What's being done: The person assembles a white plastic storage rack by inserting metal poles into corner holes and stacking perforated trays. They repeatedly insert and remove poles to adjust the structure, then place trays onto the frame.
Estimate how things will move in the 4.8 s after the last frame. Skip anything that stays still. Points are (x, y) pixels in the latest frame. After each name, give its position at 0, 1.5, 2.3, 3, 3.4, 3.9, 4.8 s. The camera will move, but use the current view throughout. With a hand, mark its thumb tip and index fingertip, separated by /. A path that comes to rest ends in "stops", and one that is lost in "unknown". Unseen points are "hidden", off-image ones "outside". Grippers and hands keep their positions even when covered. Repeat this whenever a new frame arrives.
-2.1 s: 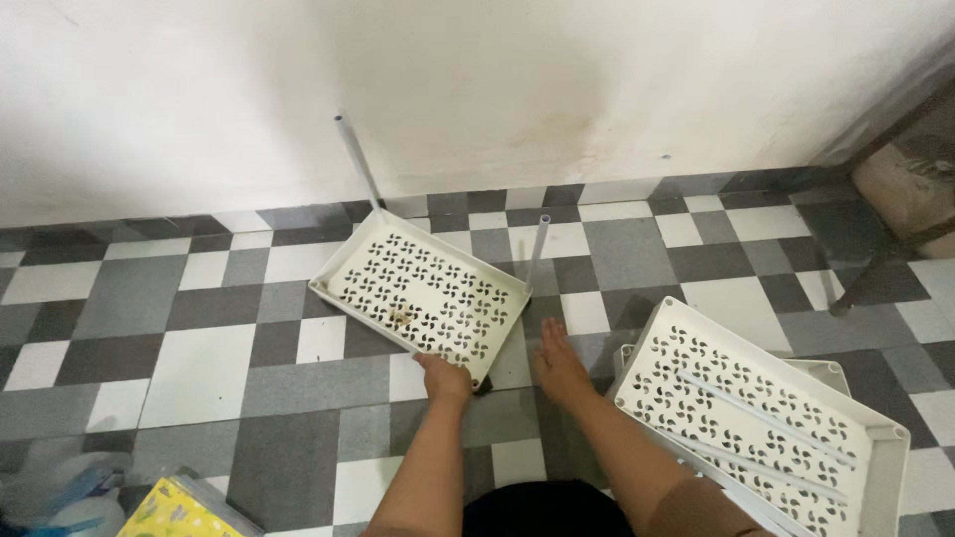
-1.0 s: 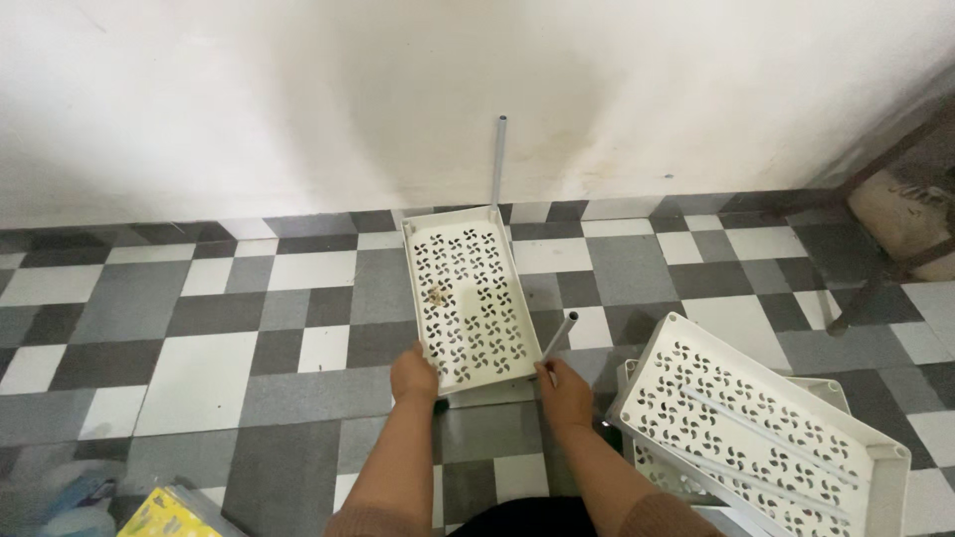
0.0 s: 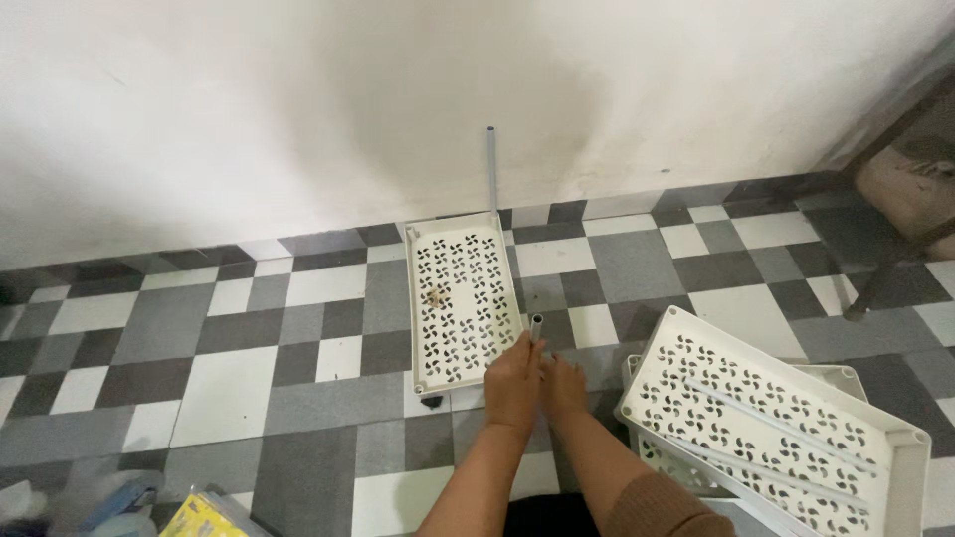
grey metal pole: (534, 337) (465, 269) (465, 251) (832, 391) (802, 431) (766, 443) (766, 438)
left hand: (540, 345)/(527, 334) (480, 269)/(407, 237) (459, 255)/(328, 233) (741, 421)/(719, 362) (725, 461)/(705, 400) (700, 444)/(667, 382) (534, 397)/(524, 376)
right hand: (533, 374)/(533, 362) (534, 342)/(539, 314) (577, 295)/(579, 265) outside (899, 494)/(930, 459) (839, 481)/(862, 444) (571, 361)/(570, 322)

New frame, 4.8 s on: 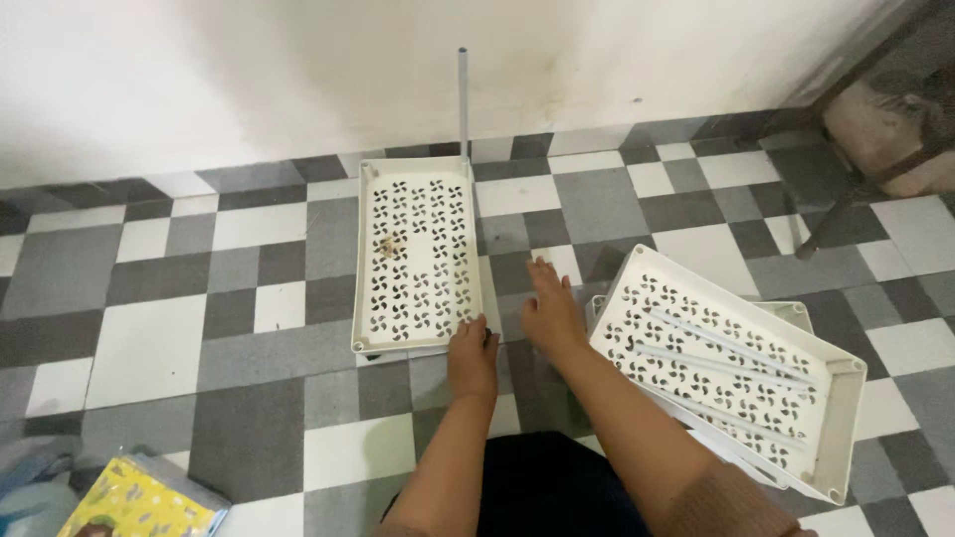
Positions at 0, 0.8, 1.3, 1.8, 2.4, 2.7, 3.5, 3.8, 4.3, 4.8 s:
white perforated tray with wheels: (419, 255) (404, 270) (399, 255) (400, 260) (397, 255) (391, 256) (391, 252) (385, 253) (400, 247) (400, 247)
grey metal pole: (463, 103) (463, 103) (528, 236) (525, 247) (517, 248) (514, 248) (519, 250) (528, 201) (430, 202) (416, 177)
left hand: (493, 339)/(483, 318) (350, 379)/(353, 362) (308, 331)/(313, 328) (526, 279)/(511, 247) (522, 259)/(508, 255) (520, 258)/(505, 261) (524, 254)/(511, 256) (524, 236)/(520, 235) (453, 213)/(336, 170) (417, 200)/(255, 168)
right hand: (532, 301)/(532, 261) (537, 248)/(573, 214) (505, 255)/(513, 229) (519, 277)/(512, 273) (509, 281)/(513, 272) (506, 286)/(510, 270) (507, 293)/(514, 271) (502, 287)/(510, 276) (524, 274)/(520, 252) (578, 211)/(568, 209)

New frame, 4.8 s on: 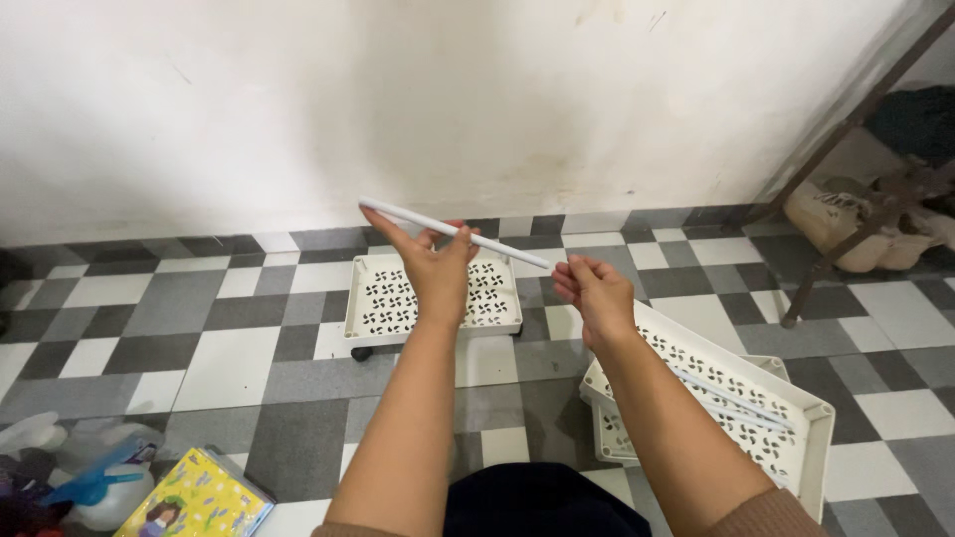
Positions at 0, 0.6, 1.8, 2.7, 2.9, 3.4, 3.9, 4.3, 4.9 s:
grey metal pole: (460, 234) (582, 256) (701, 404) (726, 403) stops
left hand: (464, 235)/(368, 211) (544, 249)/(483, 221) (663, 431)/(632, 365) (421, 385)/(375, 346) (399, 409)/(350, 373) (393, 415)/(356, 380) (395, 414)/(363, 390) (391, 424)/(362, 402) (393, 407)/(365, 376)
right hand: (576, 259)/(569, 260) (695, 284)/(693, 273) (787, 439)/(797, 431) (538, 373)/(548, 348) (512, 377)/(526, 349) (512, 381)/(529, 351) (499, 385)/(526, 354) (499, 393)/(524, 360) (503, 395)/(527, 362)

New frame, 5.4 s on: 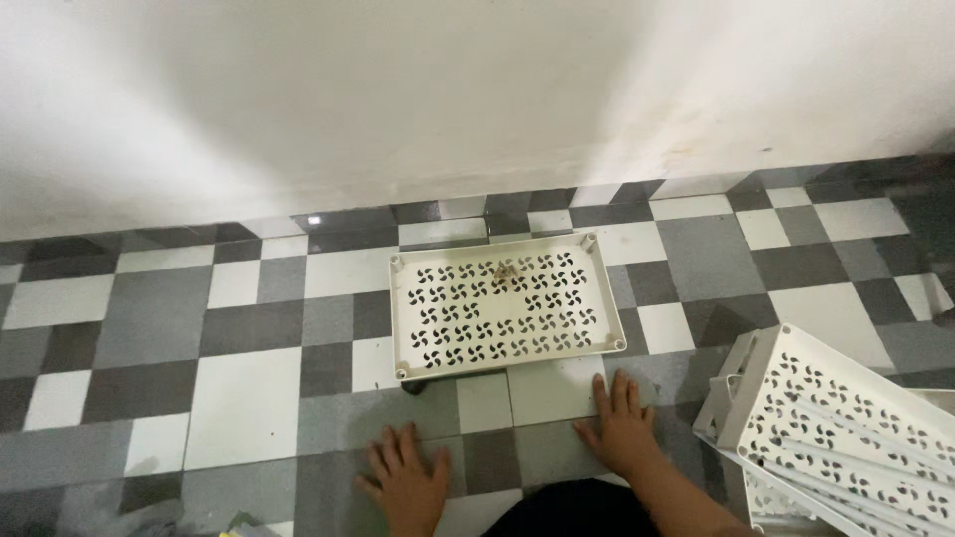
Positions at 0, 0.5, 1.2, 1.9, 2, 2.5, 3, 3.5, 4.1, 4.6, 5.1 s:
grey metal pole: (871, 437) (871, 437) (871, 437) (827, 446) (828, 459) (778, 394) (709, 366) (681, 365) hidden hidden (677, 371)
left hand: (442, 453)/(404, 430) (431, 388)/(399, 357) (464, 411)/(428, 381) (736, 465)/(725, 412) (736, 466)/(723, 413) (756, 386)/(712, 349) (790, 398)/(793, 355) (739, 390)/(743, 360) (730, 396)/(736, 371) (721, 388)/(729, 364) (721, 381)/(721, 354)
right hand: (578, 426)/(601, 378) (591, 378)/(602, 341) (638, 421)/(652, 377) (877, 486)/(869, 459) (878, 489)/(875, 472) (824, 443)/(838, 424) (666, 393)/(674, 386) (642, 385)/(647, 370) (638, 388)/(645, 377) (639, 385)/(643, 378) (649, 395)/(657, 373)

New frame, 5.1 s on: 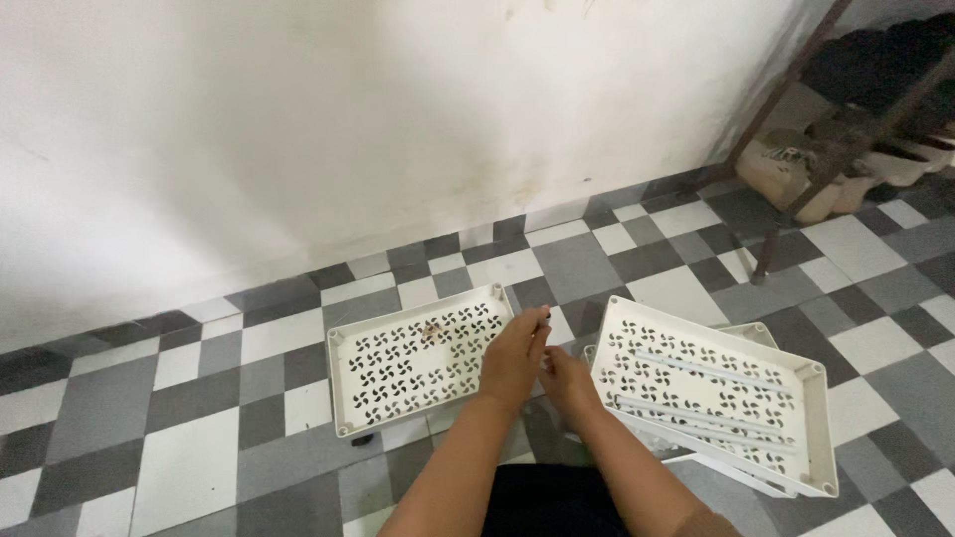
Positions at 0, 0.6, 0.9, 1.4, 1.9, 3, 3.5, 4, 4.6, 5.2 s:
grey metal pole: (704, 421) (704, 421) (704, 421) (713, 406) (727, 386) (264, 364) (220, 419) (219, 409) (204, 413) (199, 420)
left hand: (546, 329)/(544, 311) (555, 363)/(533, 333) (628, 394)/(629, 386) (616, 388)/(618, 390) (639, 386)/(638, 376) (232, 349)/(204, 340) (254, 342)/(245, 324) (293, 374)/(282, 352) (293, 379)/(283, 357) (280, 386)/(275, 368)
right hand: (539, 370)/(544, 353) (639, 387)/(642, 372) (705, 407)/(704, 394) (763, 425)/(771, 408) (767, 406)/(785, 390) (419, 325)/(419, 297) (347, 401)/(357, 392) (343, 418)/(350, 408) (343, 420)/(344, 406) (351, 421)/(357, 412)

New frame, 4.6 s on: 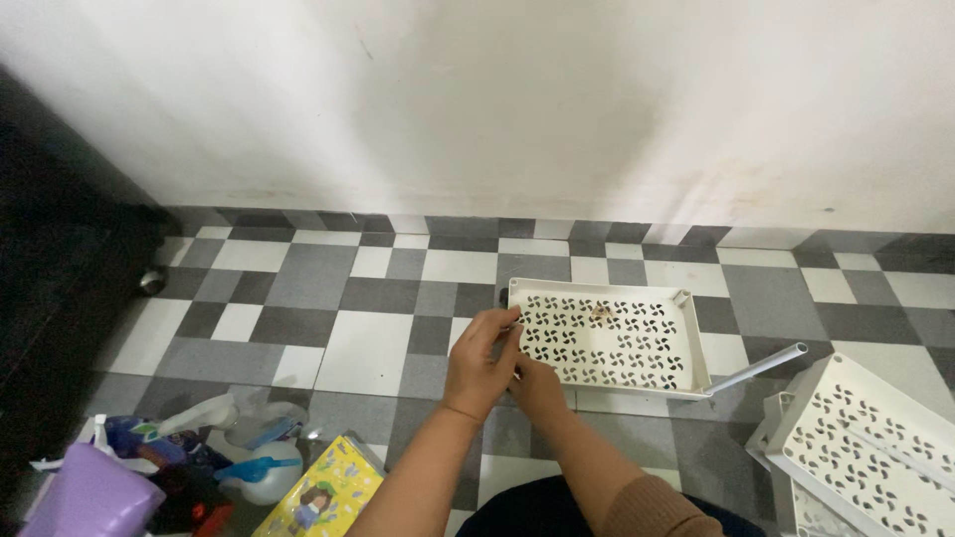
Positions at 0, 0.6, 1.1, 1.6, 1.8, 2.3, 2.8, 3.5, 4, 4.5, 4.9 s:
white perforated tray with wheels: (606, 340) (606, 340) (606, 340) (606, 340) (606, 340) (606, 340) (606, 340) (631, 336) (614, 327) (596, 310) (596, 317)
grey metal pole: (512, 346) (506, 350) (518, 348) (512, 339) (510, 329) (555, 383) outside outside stops
grey metal pole: (757, 370) (757, 370) (757, 370) (757, 370) (757, 370) (757, 370) (771, 401) (749, 405) (669, 411) (591, 374) (576, 397)
left hand: (520, 330)/(519, 308) (505, 332)/(504, 314) (517, 330)/(513, 316) (523, 332)/(516, 320) (522, 335)/(518, 321) (535, 337)/(535, 321) (533, 336)/(532, 320) (626, 349)/(593, 297) (676, 415)/(672, 391) (596, 370)/(595, 341) (570, 382)/(575, 373)
right hand: (505, 374)/(508, 361) (508, 377)/(515, 371) (507, 376)/(515, 373) (510, 376)/(513, 368) (511, 379)/(513, 367) (585, 411)/(602, 378) (790, 389)/(820, 353) (768, 383)/(777, 376) (674, 389)/(694, 397) (635, 369)/(643, 348) (672, 377)/(678, 362)

